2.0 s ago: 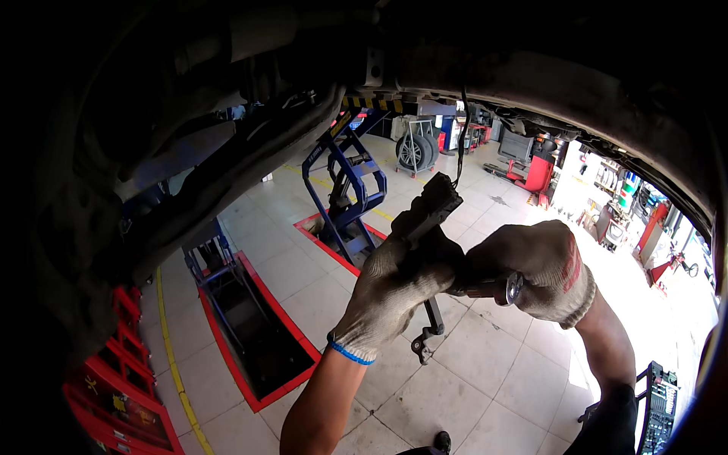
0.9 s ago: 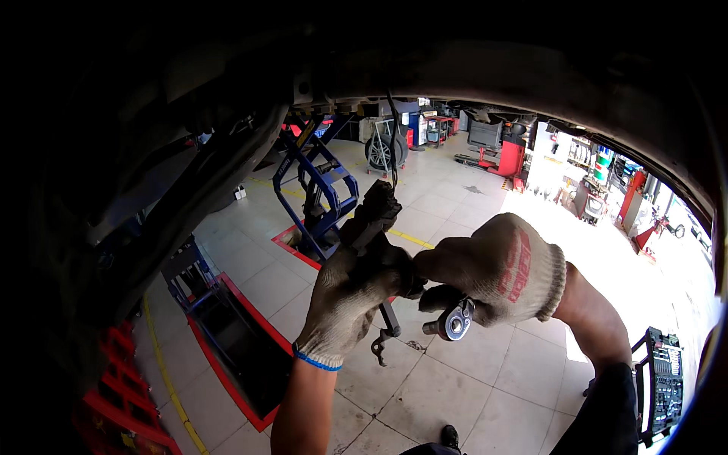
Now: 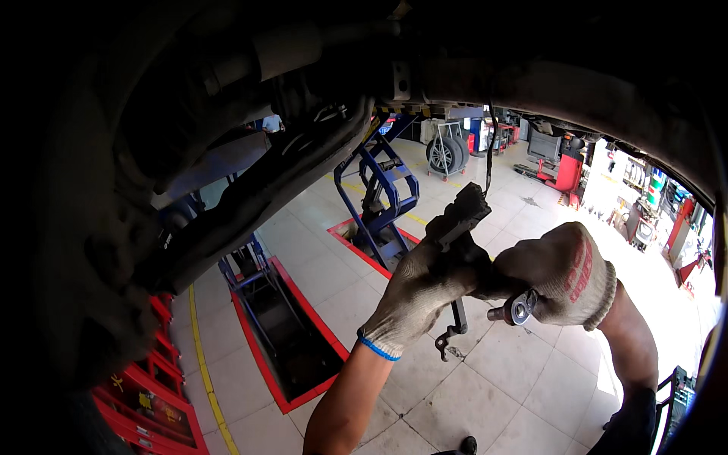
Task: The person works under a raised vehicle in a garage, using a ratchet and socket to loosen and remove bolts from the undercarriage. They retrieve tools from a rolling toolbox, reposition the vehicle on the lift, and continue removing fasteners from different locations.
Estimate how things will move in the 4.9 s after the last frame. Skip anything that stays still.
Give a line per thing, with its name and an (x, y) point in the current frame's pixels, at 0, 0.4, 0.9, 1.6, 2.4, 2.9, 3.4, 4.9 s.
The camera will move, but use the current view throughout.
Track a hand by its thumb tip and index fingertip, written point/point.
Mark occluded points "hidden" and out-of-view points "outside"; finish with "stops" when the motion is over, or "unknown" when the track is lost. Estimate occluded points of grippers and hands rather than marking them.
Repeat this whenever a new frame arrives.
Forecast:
small ratchet wrench with black handle: (521, 307) (529, 307) (524, 305) (508, 306) (520, 308) (514, 306) (515, 306) (544, 305)
short chrome socket: (496, 314) (505, 315) (499, 311) (485, 310) (494, 313) (490, 310) (490, 310) (520, 306)
left hand: (477, 274)/(472, 222) (475, 271)/(470, 217) (476, 270)/(468, 210) (469, 269)/(465, 227) (470, 272)/(469, 230) (474, 271)/(471, 226) (477, 264)/(470, 220) (455, 268)/(442, 210)
right hand: (511, 312)/(498, 273) (516, 297)/(496, 272) (510, 299)/(495, 278) (507, 300)/(493, 280) (513, 305)/(496, 276) (507, 301)/(488, 275) (511, 298)/(495, 274) (513, 309)/(515, 268)

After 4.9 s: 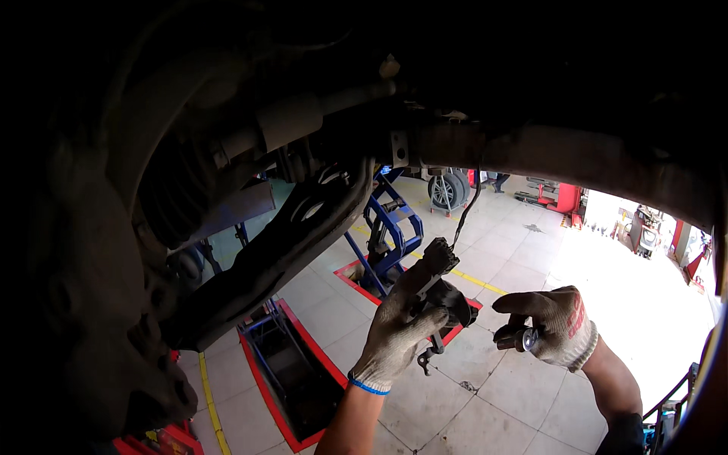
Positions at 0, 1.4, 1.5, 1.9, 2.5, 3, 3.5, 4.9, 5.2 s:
black wired sensor with bracket and link arm: (435, 275) (432, 299) (432, 299) (432, 299) hidden hidden hidden hidden hidden
small ratchet wrench with black handle: (531, 339) (517, 406) (515, 423) (541, 424) (534, 449) hidden hidden hidden hidden
short chrome socket: (507, 342) (506, 393) (506, 409) (538, 414) (535, 439) hidden hidden hidden hidden
left hand: (442, 312)/(431, 259) (496, 427)/(499, 392) (503, 430)/(511, 404) (533, 425)/(538, 407) (535, 435)/(540, 433) unknown
right hand: (501, 345)/(502, 307) (506, 417)/(509, 404) (502, 429)/(507, 418) (529, 431)/(541, 422) outside/(538, 454) unknown

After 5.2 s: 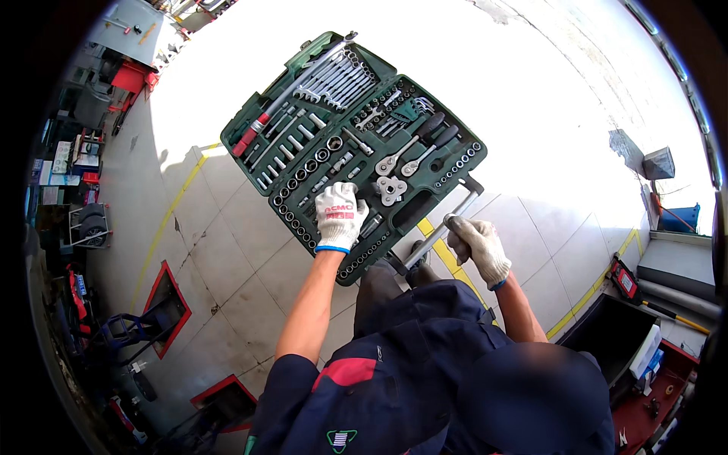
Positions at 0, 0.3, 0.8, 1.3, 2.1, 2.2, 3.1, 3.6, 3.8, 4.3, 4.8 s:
small ratchet wrench with black handle: (455, 225) (411, 224) (400, 237) (419, 268) (454, 271) (455, 274) (480, 283) (442, 264) (421, 245) (250, 310) hidden
black-handled socket driver: (357, 193) (375, 238) (365, 251) (386, 249) (400, 246) (403, 247) (441, 242) (402, 218) (378, 200) (226, 317) (230, 440)
deep chrome socket: (263, 182) (263, 182) (263, 182) (263, 182) (263, 182) (263, 182) hidden hidden hidden (203, 327) (229, 432)
left hand: (360, 202)/(351, 193) (376, 250)/(367, 231) (367, 264)/(357, 245) (384, 267)/(376, 249) (343, 285)/(340, 278) (345, 285)/(342, 279) (276, 167)/(274, 172) (291, 163)/(284, 171) (289, 163)/(288, 167) (197, 340)/(188, 330) (223, 445)/(220, 438)
right hand: (455, 218)/(451, 242) (413, 210)/(412, 236) (396, 217)/(408, 250) (402, 229)/(399, 248) (421, 238)/(421, 232) (424, 240)/(423, 233) (463, 239)/(462, 234) (426, 216)/(426, 210) (399, 198)/(400, 191) (240, 305)/(236, 293) (238, 427)/(225, 432)

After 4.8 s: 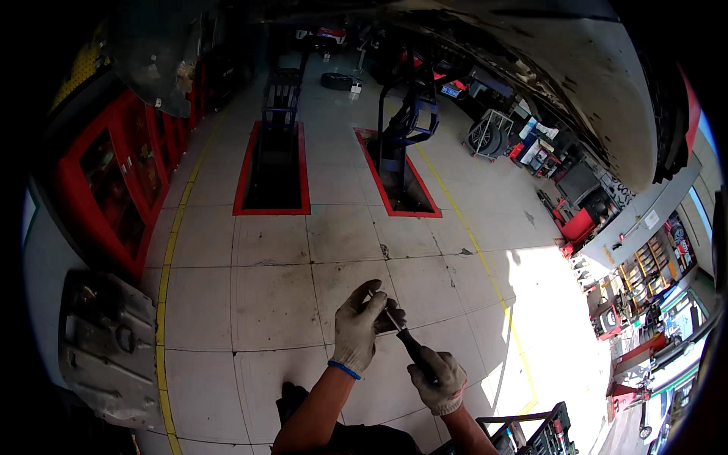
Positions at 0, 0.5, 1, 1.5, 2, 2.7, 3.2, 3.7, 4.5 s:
small ratchet wrench with black handle: hidden hidden hidden (421, 82) (437, 84) hidden hidden hidden hidden
black-handled socket driver: (409, 344) (411, 196) (446, 88) (447, 74) (462, 77) (488, 69) (487, 48) (488, 49) (438, 61)
deep chrome socket: (374, 297) (421, 155) (459, 32) (472, 51) (485, 51) (508, 54) (528, 57) (528, 57) (456, 36)
left hand: (385, 295)/(384, 284) (411, 147)/(415, 139) (456, 52)/(455, 44) (429, 34)/(430, 23) (431, 27)/(435, 18) (448, 21)/(458, 22) (442, 17)/(453, 19) (440, 24)/(454, 29) (419, 99)/(423, 80)
right hand: (415, 368)/(427, 348) (400, 220)/(418, 195) (429, 84)/(453, 77) (423, 81)/(447, 75) (439, 84)/(462, 76) (467, 59)/(476, 51) (466, 28)/(482, 30) (467, 29)/(480, 31) (441, 64)/(430, 59)

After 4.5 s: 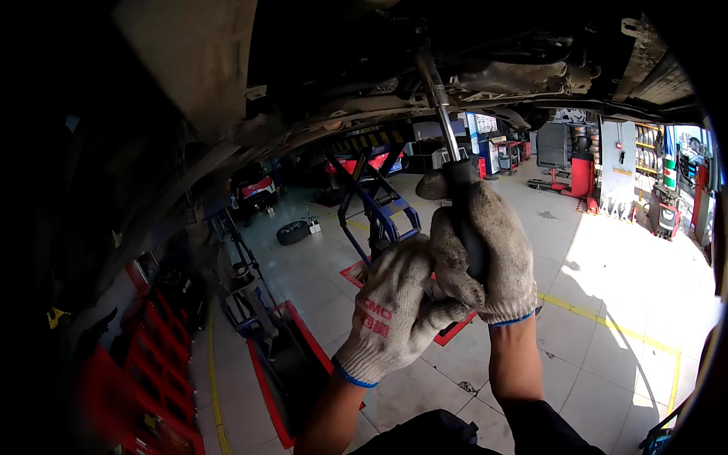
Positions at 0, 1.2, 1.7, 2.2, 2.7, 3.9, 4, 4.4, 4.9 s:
black wired sensor with bracket and link arm: (264, 245) (264, 245) (264, 245) (264, 245) (264, 245) (272, 250) (279, 240) (272, 251) (326, 249)
small ratchet wrench with black handle: hidden hidden (532, 333) (530, 328) (534, 344) (515, 329) (515, 330) hidden hidden
black-handled socket driver: (462, 188) (505, 279) (568, 274) (570, 257) (575, 275) (561, 253) (564, 251) (531, 252) (386, 263)
deep chrome socket: (432, 80) (491, 212) (555, 196) (547, 182) (551, 193) (537, 172) (537, 169) (504, 176) (376, 277)
left hand: (471, 311)/(442, 248) (285, 101)/(293, 77) (309, 110)/(303, 92) (301, 97)/(312, 110) (312, 104)/(309, 108) (314, 102)/(325, 120) (315, 104)/(327, 121) (314, 106)/(332, 80) (351, 157)/(382, 157)
right hand: (482, 192)/(433, 191) (519, 287)/(489, 288) (573, 279)/(542, 286) (584, 262)/(553, 278) (589, 277)/(557, 291) (577, 252)/(543, 271) (576, 249)/(546, 271) (533, 268)/(525, 265) (377, 238)/(376, 206)

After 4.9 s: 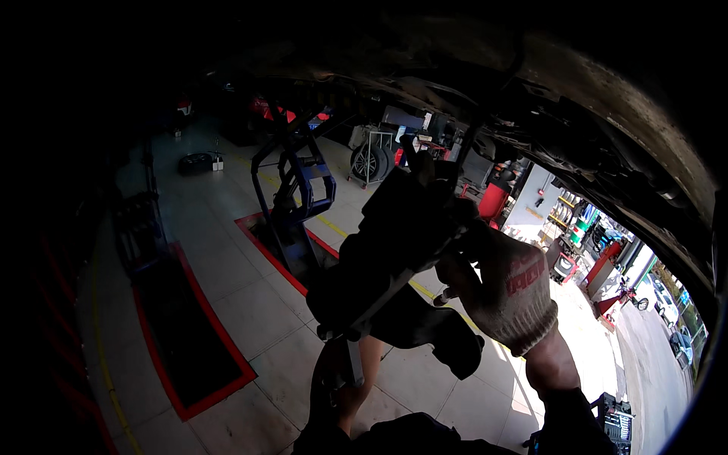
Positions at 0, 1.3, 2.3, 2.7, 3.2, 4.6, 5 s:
black wired sensor with bracket and link arm: (387, 256) (385, 298) stops
black-handled socket driver: (457, 289) hidden (360, 290) (381, 280) (378, 289) (312, 317) (338, 377)
deep chrome socket: (440, 299) hidden (339, 245) (362, 243) (356, 259) (280, 301) (299, 376)
left hand: (423, 153)/(452, 171) (370, 109)/(394, 118) (388, 104)/(348, 63) (374, 11)/outside outside (461, 81)/(422, 28) (441, 84)/(490, 60)
right hand: (451, 262)/(455, 228) (410, 193)/(428, 157) (374, 305)/(361, 300) (398, 294)/(383, 291) (397, 301)/(380, 297) (329, 325)/(318, 323) (357, 382)/(344, 382)

